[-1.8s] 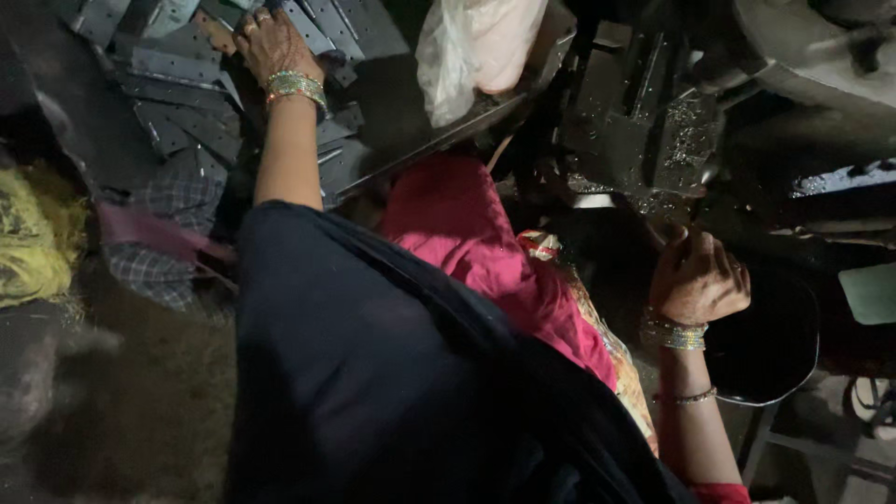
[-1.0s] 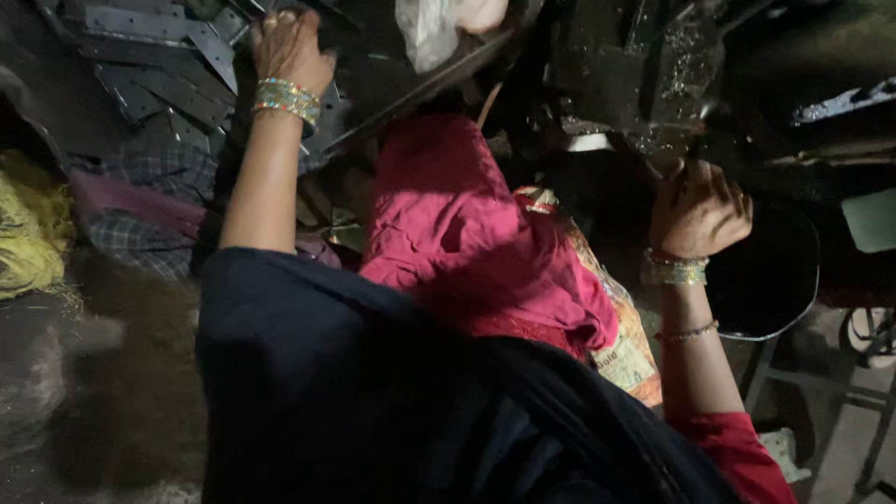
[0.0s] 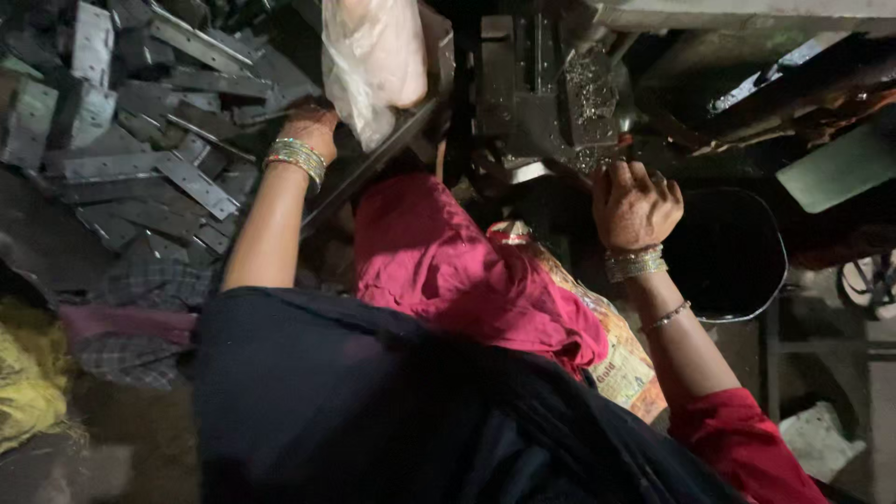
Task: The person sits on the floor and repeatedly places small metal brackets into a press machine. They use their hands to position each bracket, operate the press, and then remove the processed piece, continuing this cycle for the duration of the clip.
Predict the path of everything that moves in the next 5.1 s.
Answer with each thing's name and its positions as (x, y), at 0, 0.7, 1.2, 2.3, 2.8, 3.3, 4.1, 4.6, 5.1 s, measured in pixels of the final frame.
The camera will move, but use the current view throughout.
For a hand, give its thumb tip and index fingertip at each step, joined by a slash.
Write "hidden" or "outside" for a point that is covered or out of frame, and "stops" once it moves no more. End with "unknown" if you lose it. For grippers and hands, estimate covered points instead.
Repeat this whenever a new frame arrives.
metal pipe lever handle: (591, 182) (596, 185) (594, 199) (577, 239) (581, 236) (584, 228) (578, 227) (578, 220) (582, 213)
steel hinge bracket: hidden (256, 157) (532, 141) (525, 114) (525, 112) (526, 102) (526, 74) (520, 68) (522, 66)
left hand: (335, 139)/(336, 115) (259, 165)/(245, 139) (536, 192)/(533, 191) (536, 150)/(526, 134) (530, 143)/(522, 130) (535, 136)/(524, 137) (530, 97)/(522, 79) (527, 91)/(521, 74) (516, 110)/(517, 99)
right hand: (604, 168)/(616, 174) (613, 173)/(619, 179) (587, 200)/(608, 199) (572, 252)/(579, 246) (586, 239)/(601, 226) (571, 243)/(586, 236) (576, 240)/(590, 243) (580, 232)/(593, 238) (579, 214)/(596, 214)

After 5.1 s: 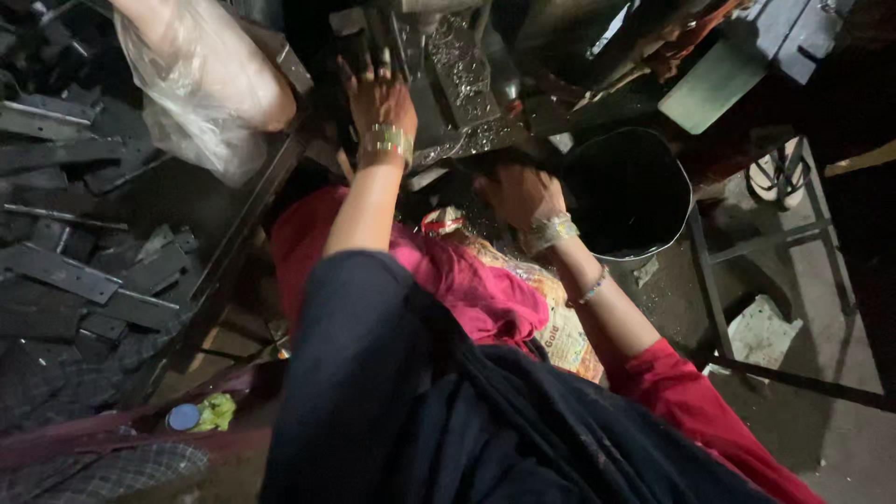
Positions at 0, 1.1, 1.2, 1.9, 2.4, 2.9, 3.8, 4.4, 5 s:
metal pipe lever handle: (490, 182) (503, 149) (500, 150) (499, 212) (492, 161) (485, 167) (501, 221) (500, 219) (509, 166)
steel hinge bracket: (391, 50) (412, 108) (410, 104) (406, 104) (419, 126) (402, 95) (405, 75) (389, 64) hidden
left hand: (398, 96)/(396, 85) (433, 151)/(431, 134) (434, 147)/(432, 137) (424, 135)/(417, 117) (440, 135)/(429, 115) (420, 108)/(410, 117) (423, 102)/(414, 89) (409, 92)/(403, 80) (314, 177)/(294, 166)
right hand: (487, 184)/(504, 179) (495, 124)/(508, 115) (493, 126)/(508, 117) (499, 216)/(512, 214) (480, 150)/(512, 150) (468, 162)/(496, 164) (504, 216)/(503, 212) (494, 222)/(497, 216) (500, 123)/(522, 137)

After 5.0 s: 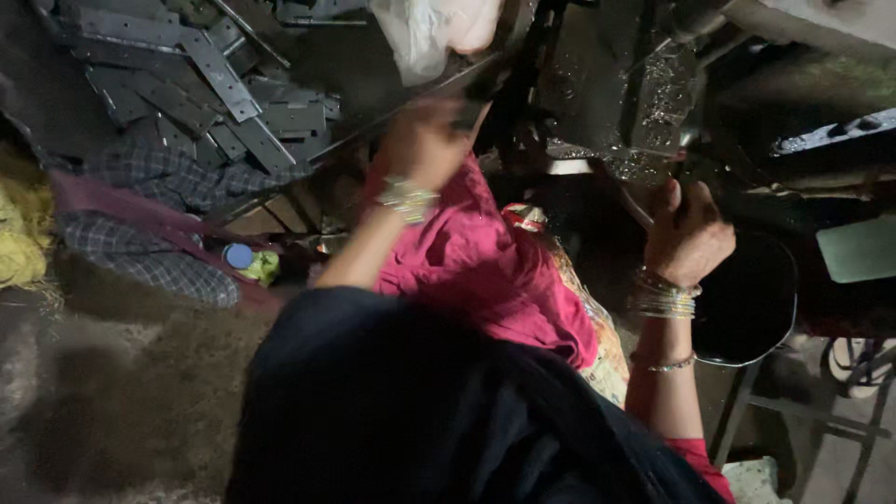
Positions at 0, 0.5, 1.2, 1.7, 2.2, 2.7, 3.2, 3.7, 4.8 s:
metal pipe lever handle: (647, 218) (645, 203) (649, 218) (649, 218) (663, 205) (606, 221) (606, 221) (603, 253) (602, 255)
steel hinge bracket: hidden outside (464, 149) (530, 201) (570, 144) (575, 116) (576, 122) (592, 99) (591, 70)
left hand: (466, 125)/(455, 106) outside (452, 144)/(457, 129) (524, 207)/(524, 194) (542, 125)/(539, 113) (575, 139)/(573, 123) (566, 157)/(570, 134) (594, 128)/(581, 115) (584, 89)/(588, 68)
right hand: (668, 175)/(678, 200) (667, 173)/(678, 179) (556, 196)/(591, 161) (524, 243)/(552, 203) (620, 197)/(654, 174) (606, 236)/(617, 238) (601, 237)/(606, 243) (600, 251)/(613, 242) (591, 245)/(600, 259)

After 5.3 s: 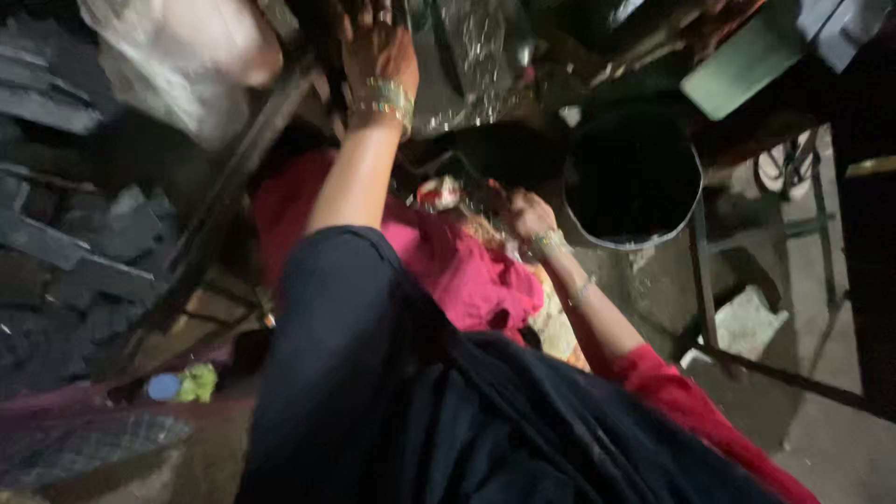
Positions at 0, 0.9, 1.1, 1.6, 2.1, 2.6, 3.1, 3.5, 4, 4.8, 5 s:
metal pipe lever handle: (501, 196) (512, 149) (505, 145) (495, 196) (493, 187) (496, 191) (499, 193) (509, 140) (504, 135) (512, 150) (512, 150)
steel hinge bracket: (389, 14) (427, 51) (418, 92) (407, 72) (406, 61) (404, 35) (391, 24) hidden hidden hidden hidden
steel hinge bracket: hidden hidden hidden hidden hidden hidden hidden hidden (8, 85) (416, 168) (437, 124)
left hand: (396, 37)/(395, 21) (451, 88)/(442, 77) (438, 140)/(430, 116) (420, 107)/(413, 91) (428, 85)/(414, 66) (417, 64)/(407, 37) (405, 30)/outside (206, 149)/(183, 143) (19, 71)/outside (415, 193)/(415, 175) (412, 126)/(412, 115)
right hand: (492, 199)/(509, 207) (519, 100)/(515, 112) (504, 90)/(512, 118) (488, 200)/(494, 189) (488, 186)/(502, 189) (492, 191)/(497, 186) (500, 213)/(496, 200) (515, 107)/(529, 114) (515, 105)/(529, 124) (423, 209)/(415, 171) (459, 143)/(464, 129)

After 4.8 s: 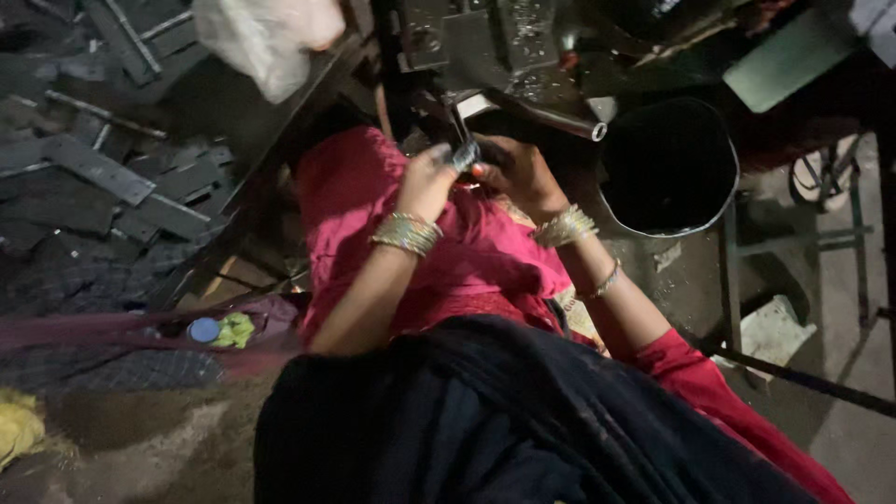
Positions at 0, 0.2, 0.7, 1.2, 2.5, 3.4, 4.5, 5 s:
metal pipe lever handle: (554, 119) (554, 119) (537, 127) (534, 129) (538, 167) (542, 85) hidden (530, 104)
steel hinge bracket: (461, 137) (483, 98) (464, 56) (461, 34) (458, 8) hidden hidden hidden
left hand: (454, 167)/(455, 150) (457, 101)/(457, 91) (476, 96)/(470, 57) (471, 67)/(461, 37) (468, 47)/(462, 31) (497, 197)/(496, 188) (474, 195)/(482, 175) (489, 187)/(484, 180)
right hand: (468, 170)/(463, 135) (506, 112)/(511, 100) (538, 140)/(547, 135) (528, 143)/(547, 140) (529, 173)/(533, 151) (527, 89)/(542, 98) (431, 172)/(405, 80) (519, 100)/(537, 105)

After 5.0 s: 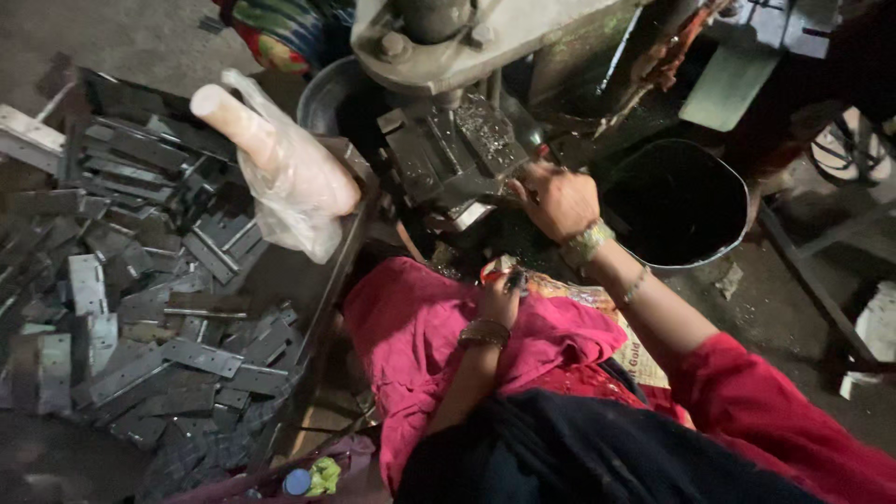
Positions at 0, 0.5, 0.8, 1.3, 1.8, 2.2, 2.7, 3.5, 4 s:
left hand: (521, 271)/(514, 266) (524, 273)/(523, 264) (526, 274)/(524, 264) (524, 272)/(522, 257) (519, 282)/(522, 270) (514, 290)/(518, 275) (518, 283)/(517, 275) (517, 274)/(515, 266) (520, 273)/(522, 271)

